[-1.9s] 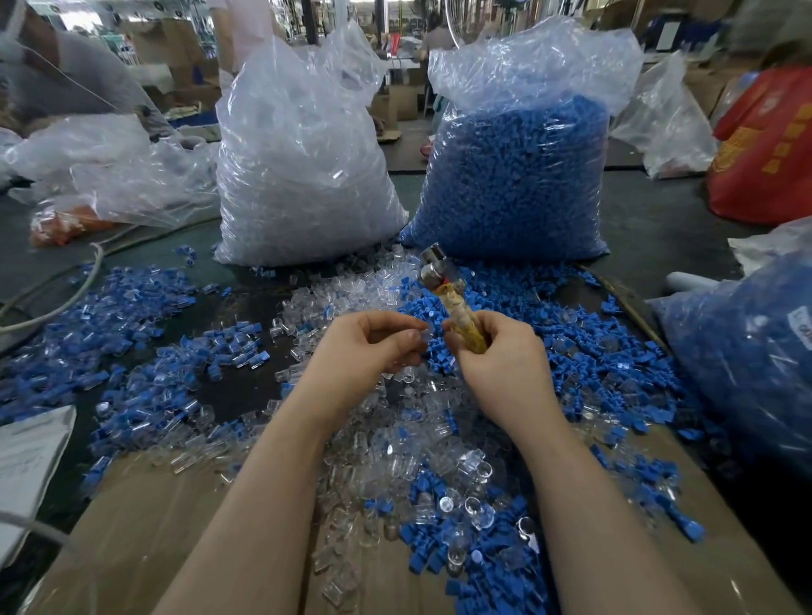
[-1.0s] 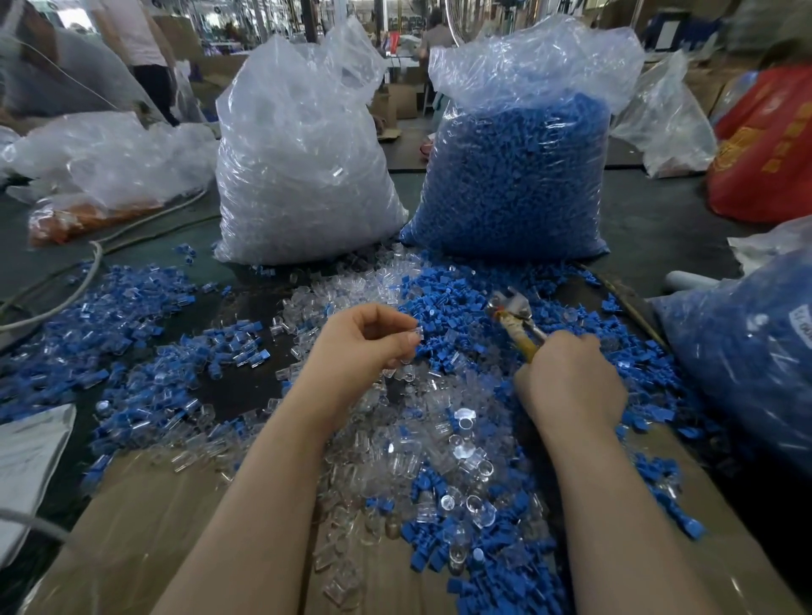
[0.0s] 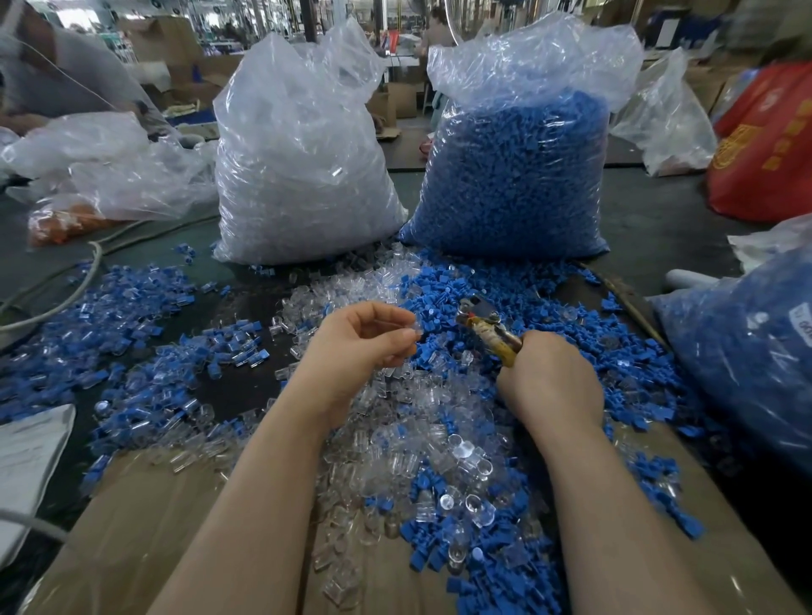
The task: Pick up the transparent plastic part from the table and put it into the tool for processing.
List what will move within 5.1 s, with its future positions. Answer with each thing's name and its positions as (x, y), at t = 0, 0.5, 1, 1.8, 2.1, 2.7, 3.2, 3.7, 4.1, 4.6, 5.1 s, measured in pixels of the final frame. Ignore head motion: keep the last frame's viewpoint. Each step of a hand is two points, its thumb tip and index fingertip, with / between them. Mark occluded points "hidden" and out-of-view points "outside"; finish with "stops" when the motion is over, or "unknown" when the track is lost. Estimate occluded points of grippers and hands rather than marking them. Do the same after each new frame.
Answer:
yellow-handled pliers: (492, 334) (491, 307) (502, 266) (464, 278) (461, 279) (470, 279) (452, 313) (440, 326) (440, 328) (463, 314) (503, 303)
transparent plastic part: (417, 330) (419, 318) (425, 322) (427, 311) (426, 312) (421, 305) (398, 284) (398, 288) (399, 293) (284, 284) hidden
small blue plastic part: hidden hidden hidden (434, 315) (433, 315) (426, 310) (404, 292) (401, 294) (400, 298) (289, 285) hidden
left hand: (411, 339)/(411, 324) (413, 326)/(419, 313) (422, 330)/(423, 314) (425, 328)/(428, 310) (434, 330)/(431, 308) (422, 319)/(417, 295) (400, 301)/(388, 279) (401, 304)/(385, 279) (405, 302)/(387, 277) (287, 287)/(297, 280) (174, 348)/(196, 325)
right hand: (512, 366)/(520, 364) (488, 332)/(507, 342) (459, 304)/(461, 306) (438, 313)/(443, 322) (436, 315)/(442, 322) (451, 312)/(447, 319) (445, 352)/(452, 345) (438, 366)/(452, 353) (458, 374)/(458, 361) (470, 339)/(472, 328) (515, 334)/(520, 338)

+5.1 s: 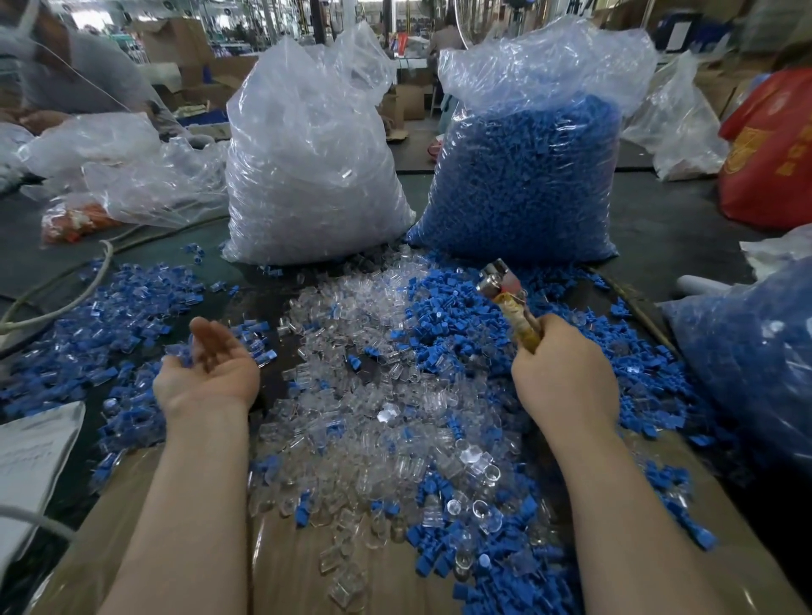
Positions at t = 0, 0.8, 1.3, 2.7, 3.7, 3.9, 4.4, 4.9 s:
yellow-handled pliers: (513, 308) (494, 342) (485, 344) (502, 345) (458, 310) (452, 314) (466, 295) (470, 292)
transparent plastic part: hidden hidden (403, 355) (409, 324) (425, 340) (427, 344) (434, 331) (436, 323)
left hand: (183, 347)/(206, 325) (407, 367)/(402, 358) (410, 353)/(403, 349) (409, 333)/(407, 321) (428, 355)/(420, 329) (435, 359)/(428, 335) (451, 341)/(438, 327) (442, 334)/(438, 319)
right hand: (524, 339)/(529, 343) (518, 370)/(525, 360) (509, 370)/(507, 360) (524, 369)/(532, 363) (445, 343)/(458, 351) (444, 346)/(461, 357) (445, 326)/(453, 343) (446, 322)/(449, 336)

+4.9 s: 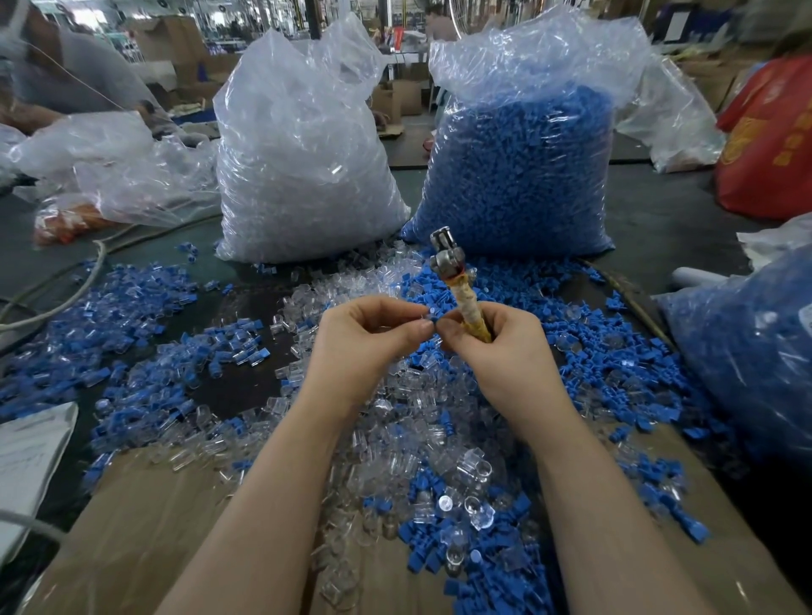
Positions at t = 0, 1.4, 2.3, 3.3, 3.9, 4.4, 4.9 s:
yellow-handled pliers: (461, 287) (466, 291) (454, 294) (458, 309) (447, 324) (447, 328) (470, 314)
transparent plastic part: (426, 318) (407, 291) (433, 313) (392, 282) (398, 284) (404, 291) (213, 313)
small blue plastic part: (433, 318) hidden (438, 311) (397, 288) (403, 290) (406, 297) (218, 312)
left hand: (433, 329)/(428, 315) (414, 306)/(398, 291) (428, 323)/(430, 308) (403, 298)/(389, 280) (409, 300)/(390, 278) (409, 304)/(398, 274) (205, 306)/(217, 303)
right hand: (436, 317)/(440, 332) (440, 324)/(454, 333) (436, 327)/(444, 330) (439, 343)/(454, 340) (439, 359)/(448, 353) (458, 365)/(454, 354) (475, 333)/(479, 326)

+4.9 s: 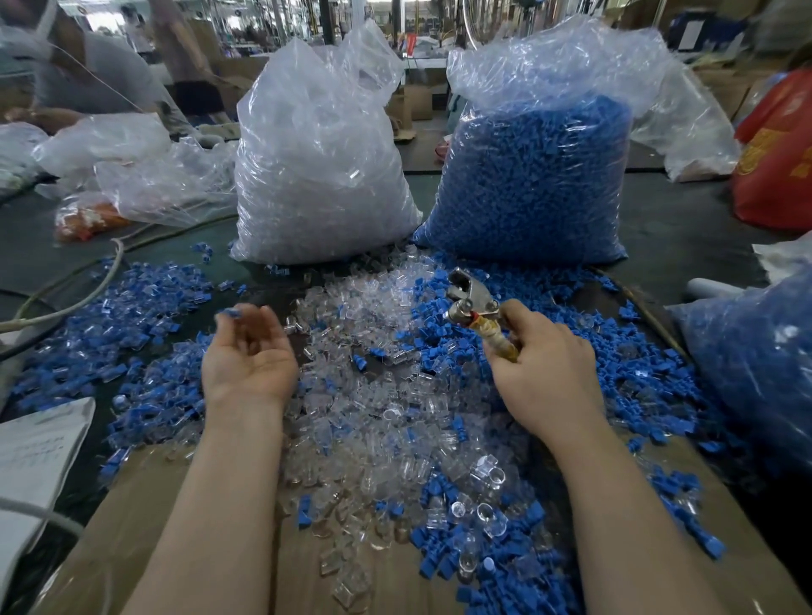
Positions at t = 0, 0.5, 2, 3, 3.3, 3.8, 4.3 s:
yellow-handled pliers: (483, 321) (526, 326) (500, 348) (494, 330) (493, 309) (490, 290) (483, 289)
transparent plastic part: hidden hidden hidden (396, 333) (403, 320) (425, 313) (426, 313)
left hand: (222, 306)/(234, 304) (250, 291)/(271, 294) (406, 366)/(405, 352) (396, 331)/(390, 336) (400, 323)/(390, 315) (422, 322)/(429, 305) (422, 318)/(436, 304)
right hand: (489, 339)/(493, 333) (542, 356)/(553, 356) (521, 371)/(518, 351) (507, 357)/(524, 344) (493, 336)/(502, 335) (464, 319)/(461, 318) (452, 315)/(461, 328)

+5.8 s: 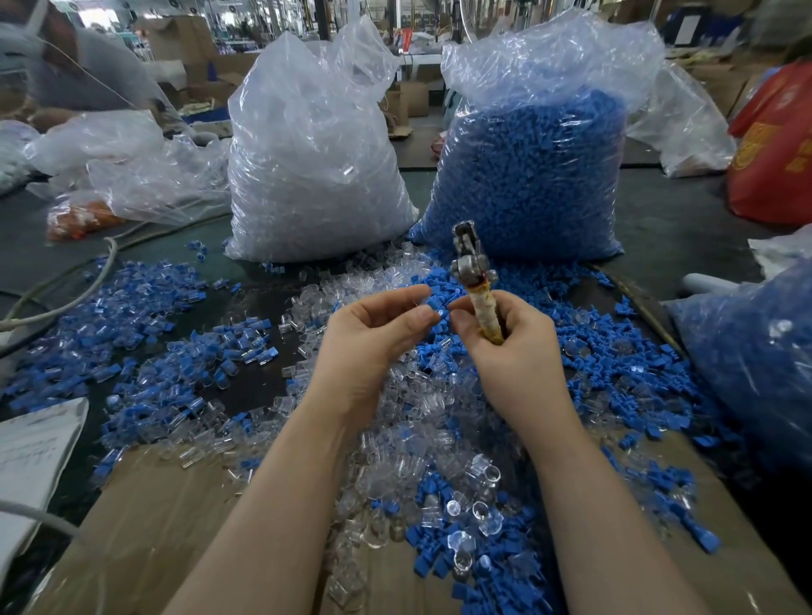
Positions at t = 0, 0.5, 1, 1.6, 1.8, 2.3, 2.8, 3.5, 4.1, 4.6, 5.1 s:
yellow-handled pliers: (478, 285) (469, 292) (469, 296) (454, 324) (455, 326) (451, 331) (494, 318) (514, 341) (495, 344) (492, 340) (503, 317)
transparent plastic part: (433, 304) (434, 311) (416, 292) (410, 286) (412, 288) (412, 295) (222, 315) hidden hidden hidden hidden
small blue plastic part: (443, 313) (440, 311) (421, 298) (414, 291) (416, 295) (415, 302) (227, 316) hidden hidden hidden hidden
left hand: (435, 320)/(431, 296) (441, 325)/(434, 306) (421, 310)/(410, 285) (414, 303)/(401, 272) (417, 304)/(403, 273) (419, 306)/(406, 276) (216, 311)/(231, 303) (394, 343)/(398, 325) (420, 365)/(421, 344) (405, 351)/(398, 345) (413, 345)/(403, 351)
right hand: (452, 308)/(455, 320) (443, 316)/(447, 322) (446, 324)/(451, 330) (437, 352)/(450, 351) (446, 356)/(453, 355) (458, 362)/(454, 353) (499, 337)/(503, 309) (518, 367)/(541, 352) (514, 367)/(519, 358) (508, 362)/(522, 356) (505, 342)/(511, 333)

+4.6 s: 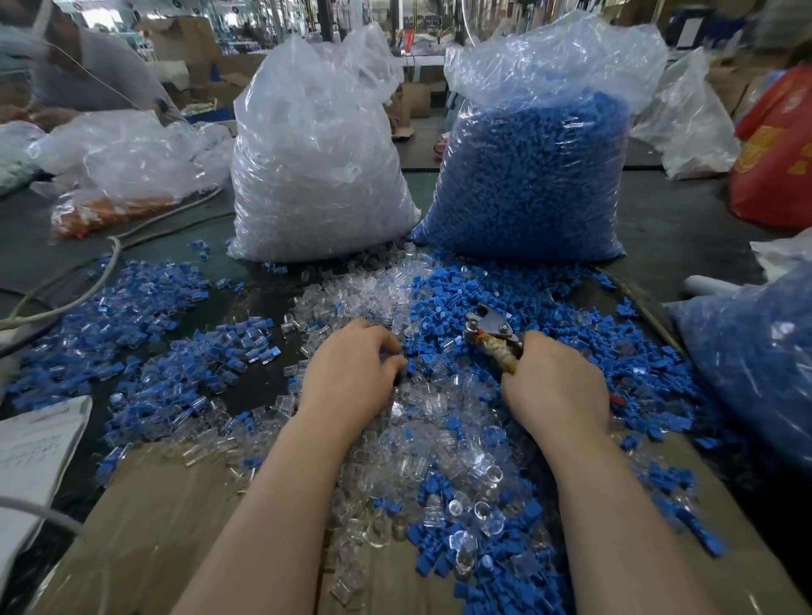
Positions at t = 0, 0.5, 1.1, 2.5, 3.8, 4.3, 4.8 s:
yellow-handled pliers: (494, 341) (504, 318) (515, 287) (501, 282) (480, 300) (460, 327) (461, 330)
transparent plastic part: hidden hidden (411, 293) (449, 302) (419, 283) (421, 292) (423, 297)
small blue plastic part: hidden hidden hidden (458, 303) (424, 294) (424, 299) (426, 303)
left hand: (406, 352)/(400, 345) (414, 346)/(405, 351) (408, 297)/(409, 296) (456, 320)/(454, 293) (424, 305)/(411, 274) stops
right hand: (510, 363)/(523, 357) (506, 342)/(512, 334) (484, 309)/(489, 316) (463, 303)/(468, 305) (458, 327)/(459, 324) (451, 351)/(455, 345) (471, 362)/(457, 347)

